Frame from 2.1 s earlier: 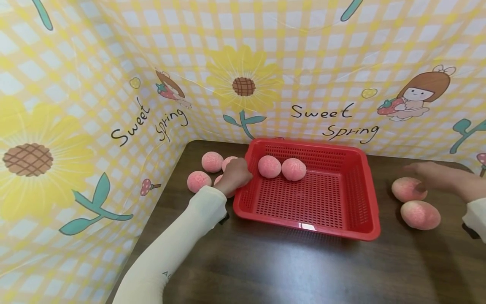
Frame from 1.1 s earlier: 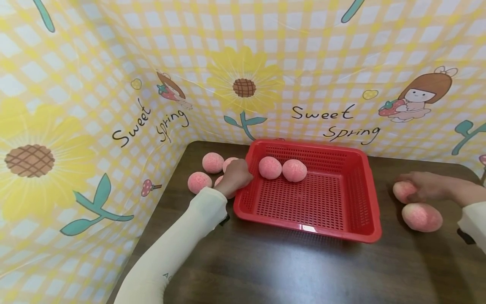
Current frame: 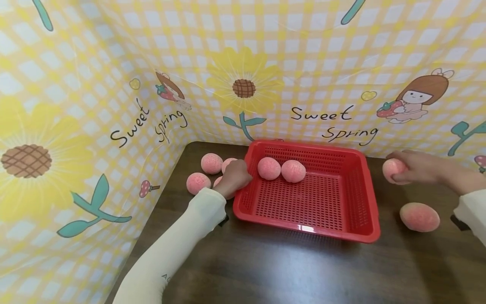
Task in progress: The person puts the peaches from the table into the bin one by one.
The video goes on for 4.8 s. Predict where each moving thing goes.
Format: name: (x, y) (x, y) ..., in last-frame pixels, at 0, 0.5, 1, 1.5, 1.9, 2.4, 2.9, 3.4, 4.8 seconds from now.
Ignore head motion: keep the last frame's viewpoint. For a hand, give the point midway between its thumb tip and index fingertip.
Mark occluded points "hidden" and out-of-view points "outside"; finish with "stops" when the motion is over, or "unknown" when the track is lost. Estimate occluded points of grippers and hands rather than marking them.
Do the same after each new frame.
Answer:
pink peach: (396, 171) (385, 163) (377, 154) (355, 156) (345, 158) (334, 162) (327, 167) (321, 170) (318, 174)
right hand: (377, 168) (367, 160) (359, 150) (339, 154) (331, 158) (321, 160) (314, 167) (308, 168) (304, 170)

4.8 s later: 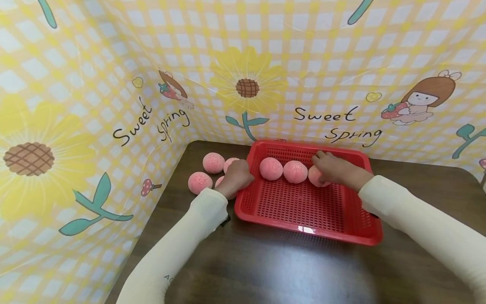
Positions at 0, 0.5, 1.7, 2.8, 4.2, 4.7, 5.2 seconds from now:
right hand: (306, 171) (307, 169) (318, 163) (372, 167) unknown

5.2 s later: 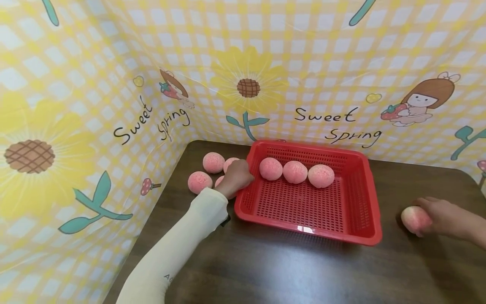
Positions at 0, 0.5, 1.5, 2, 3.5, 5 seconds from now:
pink peach: (418, 220) (418, 210) (419, 189) (415, 184) (401, 174) (338, 173)
right hand: (403, 219) (407, 208) (405, 189) (402, 183) (383, 172) (323, 173)

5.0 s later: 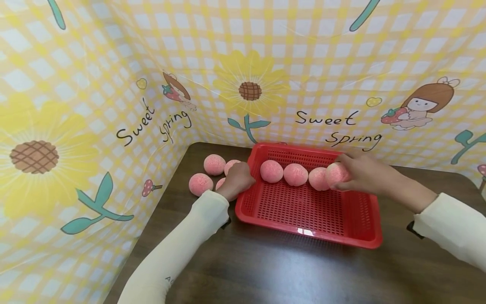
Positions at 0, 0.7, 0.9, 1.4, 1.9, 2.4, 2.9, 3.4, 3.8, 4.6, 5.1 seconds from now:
pink peach: (339, 175) (316, 175) (309, 176) (292, 178) (283, 182) (280, 185) (280, 189) stops
right hand: (324, 175) (302, 174) (295, 176) (279, 178) (270, 182) (268, 184) (268, 191) (269, 192) (268, 192) (269, 191) (306, 169)

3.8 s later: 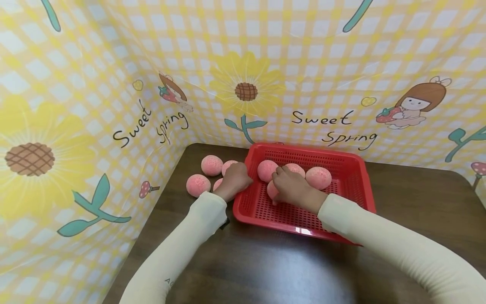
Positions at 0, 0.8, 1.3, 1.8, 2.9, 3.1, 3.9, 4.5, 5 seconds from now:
pink peach: (230, 168) (230, 168) (230, 168) (230, 168) (230, 168) (230, 168) (230, 168) (240, 172) (238, 168)
left hand: (242, 181) (242, 180) (242, 180) (242, 180) (244, 180) (245, 174) (233, 172) (230, 174) (232, 170)
right hand: (266, 192) (266, 191) (302, 168) (350, 177) (348, 188) stops

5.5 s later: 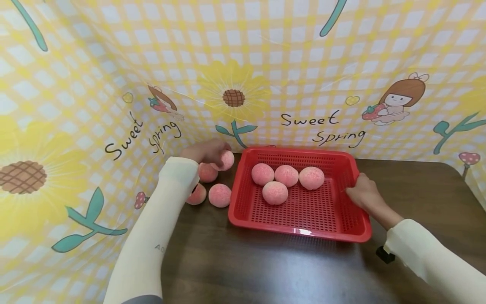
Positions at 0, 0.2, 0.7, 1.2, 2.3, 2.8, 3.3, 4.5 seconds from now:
pink peach: (226, 162) (224, 157) (238, 153) (255, 156) (296, 168) (302, 179) (301, 187) (302, 193)

